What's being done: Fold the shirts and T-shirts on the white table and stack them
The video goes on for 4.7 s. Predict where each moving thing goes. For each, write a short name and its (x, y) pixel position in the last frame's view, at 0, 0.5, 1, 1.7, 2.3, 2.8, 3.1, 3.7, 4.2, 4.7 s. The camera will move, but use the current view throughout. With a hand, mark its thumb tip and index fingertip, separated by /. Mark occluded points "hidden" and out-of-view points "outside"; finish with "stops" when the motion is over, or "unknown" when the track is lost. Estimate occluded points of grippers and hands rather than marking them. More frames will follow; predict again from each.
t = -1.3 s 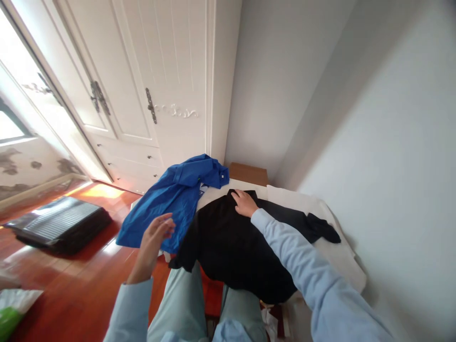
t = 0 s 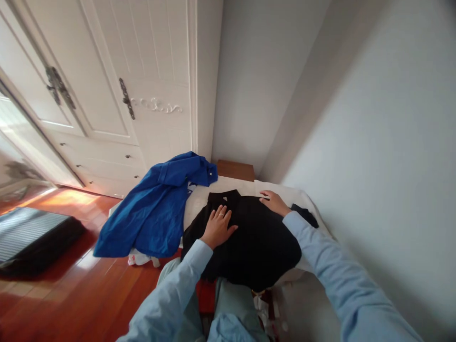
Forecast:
black long-sleeved shirt: (242, 242) (242, 240) (245, 233) (239, 235) (236, 237) (229, 240) (225, 243) (219, 234) stops
left hand: (235, 227)/(230, 211) (232, 212)/(227, 200) (236, 198)/(235, 189) (222, 199)/(221, 191) (186, 246)/(184, 229) (161, 201)/(162, 197) (166, 194)/(172, 191) (177, 190)/(177, 174) (172, 199)/(162, 186) (156, 190)/(159, 185)
right hand: (261, 198)/(259, 193) (306, 214)/(301, 213) (318, 208)/(317, 211) (240, 195)/(240, 187) (245, 179)/(243, 176) (245, 188)/(240, 186) (226, 194)/(222, 187) (232, 174)/(232, 174) (228, 184)/(228, 178) (180, 203)/(176, 185)

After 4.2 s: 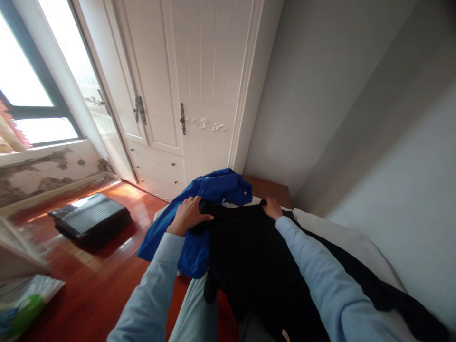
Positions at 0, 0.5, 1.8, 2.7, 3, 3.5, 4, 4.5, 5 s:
black long-sleeved shirt: (253, 266) (258, 269) (259, 271) (259, 271) (261, 274) (263, 271) (267, 270) (265, 263) (269, 261)
left hand: (209, 215)/(202, 199) (199, 205)/(201, 200) (208, 199)/(210, 209) (215, 223)/(219, 227) (236, 240)/(238, 240) (223, 246)/(228, 236) (236, 223)/(235, 220) (233, 212)/(231, 212) (259, 236)/(257, 220)
right hand: (263, 206)/(264, 200) (215, 221)/(214, 200) (233, 208)/(227, 203) (242, 212)/(242, 207) (230, 223)/(232, 230) (268, 245)/(270, 240) (290, 262)/(287, 254) (286, 252)/(281, 246) (286, 251)/(282, 246)

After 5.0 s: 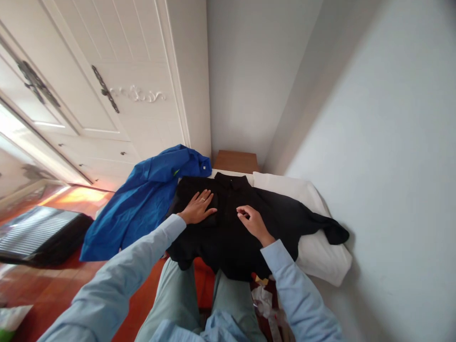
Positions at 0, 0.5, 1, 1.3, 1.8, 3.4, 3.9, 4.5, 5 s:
black long-sleeved shirt: (227, 226) (223, 226) (225, 227) (227, 217) (229, 216) (221, 220) (225, 228) (220, 234) (211, 238)
left hand: (215, 208)/(214, 193) (214, 223)/(216, 204) (221, 213)/(221, 202) (263, 217)/(264, 202) (267, 224)/(265, 206) unknown
right hand: (239, 214)/(236, 211) (238, 213)/(237, 211) (286, 222)/(292, 214) (328, 229)/(345, 220) (329, 214)/(329, 210) (272, 201)/(271, 189) (264, 220)/(262, 208) (198, 189)/(199, 184) (182, 184)/(186, 177)

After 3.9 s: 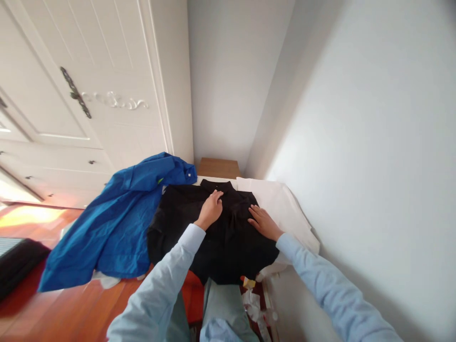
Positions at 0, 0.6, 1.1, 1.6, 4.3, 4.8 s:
black long-sleeved shirt: (214, 233) (209, 239) (200, 243) (208, 238) (219, 216) (218, 212)
left hand: (221, 199)/(225, 193) (157, 229)/(147, 234) (140, 232)/(142, 236) (189, 240)/(187, 224) (152, 183)/(155, 181) (174, 200)/(170, 193)
right hand: (249, 220)/(247, 210) (185, 196)/(185, 191) (167, 192)/(170, 185) (180, 206)/(183, 196) unknown

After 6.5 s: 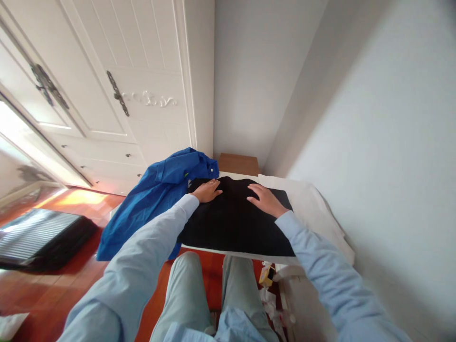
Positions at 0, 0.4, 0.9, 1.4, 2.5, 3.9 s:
left hand: (221, 190)/(221, 182) (216, 189)/(212, 182) (225, 197)/(226, 189) (212, 194)/(209, 184) (207, 254)/(208, 255) (207, 243)/(208, 247)
right hand: (248, 196)/(246, 186) (259, 208)/(259, 198) (249, 202)/(251, 192) (264, 203)/(266, 194) (280, 264)/(276, 261) (230, 258)/(227, 250)

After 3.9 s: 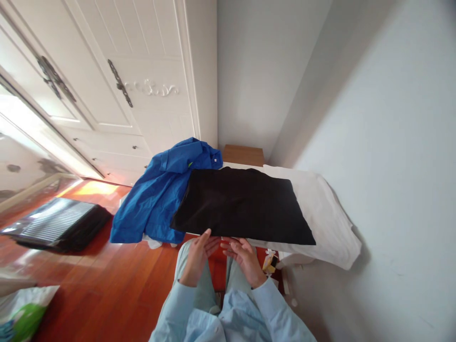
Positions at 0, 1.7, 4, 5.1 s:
black long-sleeved shirt: (241, 204) (244, 204) (303, 214) (305, 210)
left hand: (211, 229)/(211, 233) (194, 203)/(188, 202) (270, 152)/(268, 154) (308, 226)/(306, 208)
right hand: (232, 243)/(229, 237) (275, 180)/(278, 180) (346, 266)/(345, 265) (343, 221)/(341, 215)

